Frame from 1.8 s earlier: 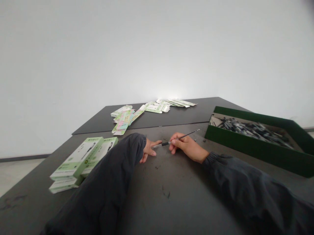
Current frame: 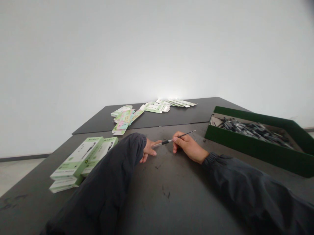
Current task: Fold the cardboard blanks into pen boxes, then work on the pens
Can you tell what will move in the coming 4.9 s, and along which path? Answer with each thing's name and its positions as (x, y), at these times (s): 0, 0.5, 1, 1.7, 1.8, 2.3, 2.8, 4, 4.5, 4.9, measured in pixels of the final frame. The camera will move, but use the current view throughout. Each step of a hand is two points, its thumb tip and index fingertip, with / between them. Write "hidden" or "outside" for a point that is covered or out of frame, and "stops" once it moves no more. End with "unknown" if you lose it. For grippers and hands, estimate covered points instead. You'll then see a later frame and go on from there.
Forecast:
thin black ink refill: (182, 136) (182, 136) (181, 136) (180, 136) (180, 136) (179, 138) (179, 137) (176, 137) (174, 136) (173, 136)
right hand: (175, 139)/(174, 143) (174, 139)/(174, 142) (174, 140)/(173, 141) (174, 139)/(172, 140) (177, 136)/(172, 140) (178, 136)/(176, 144) (177, 137)/(177, 144) (177, 136)/(173, 139) (185, 129)/(178, 132) (185, 129)/(180, 131)

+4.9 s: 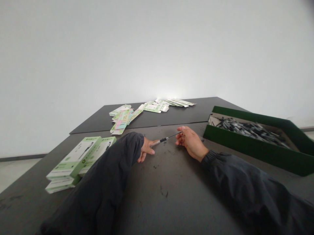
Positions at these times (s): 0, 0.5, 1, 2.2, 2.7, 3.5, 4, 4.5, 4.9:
right hand: (184, 128)/(179, 130) (182, 129)/(182, 136) (180, 131)/(178, 135) (178, 134)/(178, 138) (177, 136)/(176, 137) (176, 135)/(177, 141) (176, 137)/(176, 140) (176, 138)/(175, 138) (176, 136)/(176, 141)

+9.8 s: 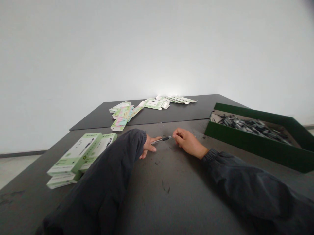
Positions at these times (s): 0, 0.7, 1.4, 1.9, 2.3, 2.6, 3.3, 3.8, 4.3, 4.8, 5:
right hand: (175, 136)/(174, 138) (175, 136)/(174, 138) (175, 137)/(175, 139) (175, 138)/(175, 139) (175, 137)/(175, 140) (175, 137)/(176, 142) (175, 135)/(173, 138) (176, 134)/(173, 135) (180, 130)/(174, 135) stops

